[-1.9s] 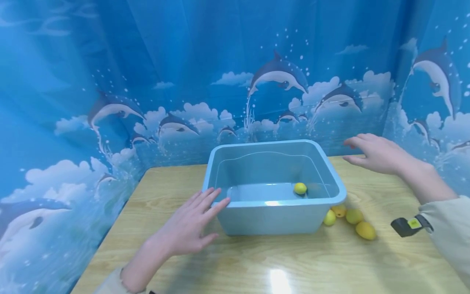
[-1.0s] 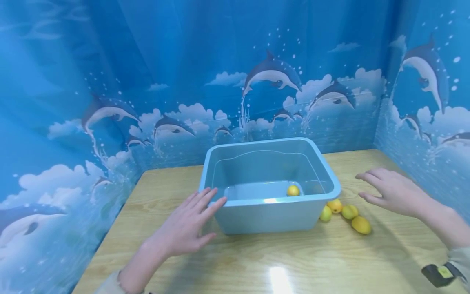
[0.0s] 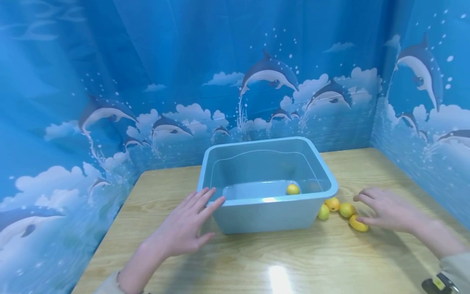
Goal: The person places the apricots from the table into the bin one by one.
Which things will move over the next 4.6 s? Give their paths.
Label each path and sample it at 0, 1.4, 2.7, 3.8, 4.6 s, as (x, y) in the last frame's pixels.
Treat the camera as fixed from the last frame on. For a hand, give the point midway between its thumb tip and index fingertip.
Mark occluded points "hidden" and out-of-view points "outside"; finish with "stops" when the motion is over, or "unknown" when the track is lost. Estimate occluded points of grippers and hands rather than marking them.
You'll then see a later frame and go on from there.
orange-yellow apricot: (358, 224) (357, 222) (352, 197) (347, 161) (312, 142)
right hand: (354, 210) (355, 225) (351, 198) (349, 163) (316, 146)

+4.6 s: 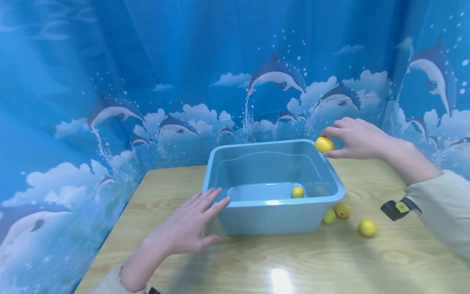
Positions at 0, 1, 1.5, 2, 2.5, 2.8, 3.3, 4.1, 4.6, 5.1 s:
orange-yellow apricot: (324, 145) (265, 191) (265, 191) (265, 191) (265, 191) (265, 191) (265, 191) (265, 191) (265, 191) hidden
right hand: (324, 149) (305, 138) (320, 146) (337, 155) (354, 168) (358, 177) (363, 198) (373, 222) (373, 230) (369, 233)

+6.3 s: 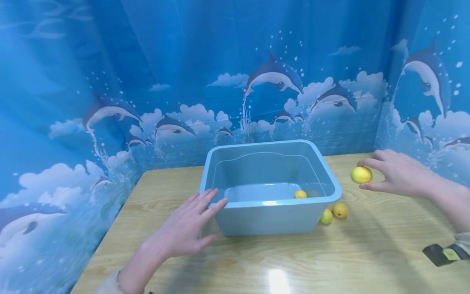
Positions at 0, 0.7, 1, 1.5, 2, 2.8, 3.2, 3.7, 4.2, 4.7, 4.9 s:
yellow apricot: (361, 175) (333, 144) (318, 134) (302, 132) (299, 136) (296, 186) stops
right hand: (360, 179) (332, 147) (317, 138) (301, 135) (297, 138) (320, 141) (331, 154) (337, 182) (337, 205) (336, 210) (335, 210)

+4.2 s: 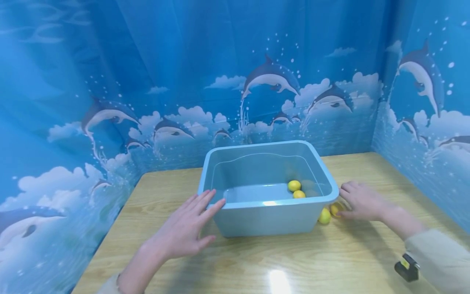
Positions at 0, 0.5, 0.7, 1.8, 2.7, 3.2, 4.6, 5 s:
orange apricot with dark spot: (336, 210) (337, 210) (337, 211) (340, 206) (349, 168) (340, 150) (291, 140) (291, 186)
right hand: (335, 205) (334, 210) (333, 210) (338, 207) (346, 171) (338, 155) (289, 143) (297, 144)

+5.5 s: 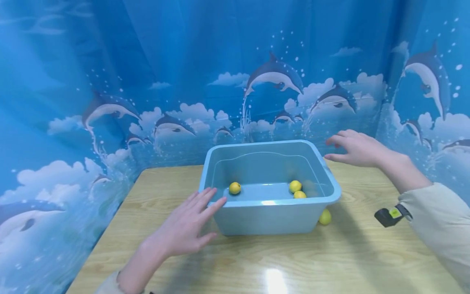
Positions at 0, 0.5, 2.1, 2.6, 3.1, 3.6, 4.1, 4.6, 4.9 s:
golden yellow apricot: hidden hidden hidden hidden hidden (341, 187) (345, 170) (339, 151) (331, 142)
right hand: (325, 152) (335, 173) (324, 195) unknown

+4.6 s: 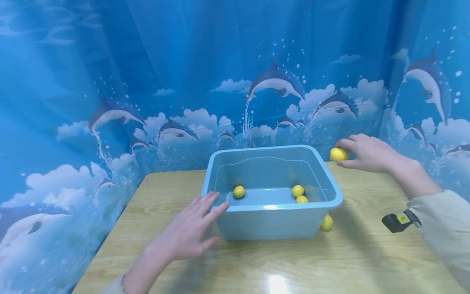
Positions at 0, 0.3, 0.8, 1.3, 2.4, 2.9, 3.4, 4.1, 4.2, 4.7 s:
golden yellow apricot: (339, 154) (331, 146) (310, 139) (293, 142) (243, 201) (243, 201) (243, 201) hidden hidden hidden
right hand: (336, 157) (331, 147) (310, 141) (293, 143) (322, 161) (341, 180) (337, 204) (326, 219) (326, 220) (325, 227)

